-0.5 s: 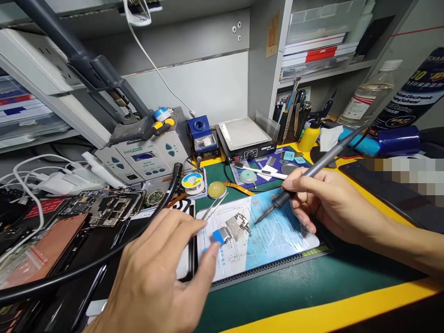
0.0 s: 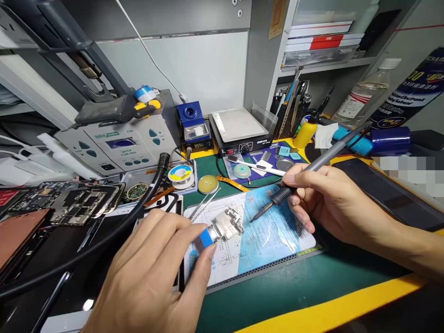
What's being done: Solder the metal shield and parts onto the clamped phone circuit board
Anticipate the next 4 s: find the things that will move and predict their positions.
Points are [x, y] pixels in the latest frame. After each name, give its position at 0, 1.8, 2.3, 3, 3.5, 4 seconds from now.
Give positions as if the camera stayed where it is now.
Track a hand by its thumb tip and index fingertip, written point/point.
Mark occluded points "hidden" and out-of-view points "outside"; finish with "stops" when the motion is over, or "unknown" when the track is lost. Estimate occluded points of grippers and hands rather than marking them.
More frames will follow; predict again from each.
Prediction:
blue-handled clamp with phone circuit board: [219, 229] [208, 228] [194, 215] [172, 196] [163, 208] [163, 202]
left hand: [201, 249]/[207, 239] [222, 269]/[215, 240] unknown

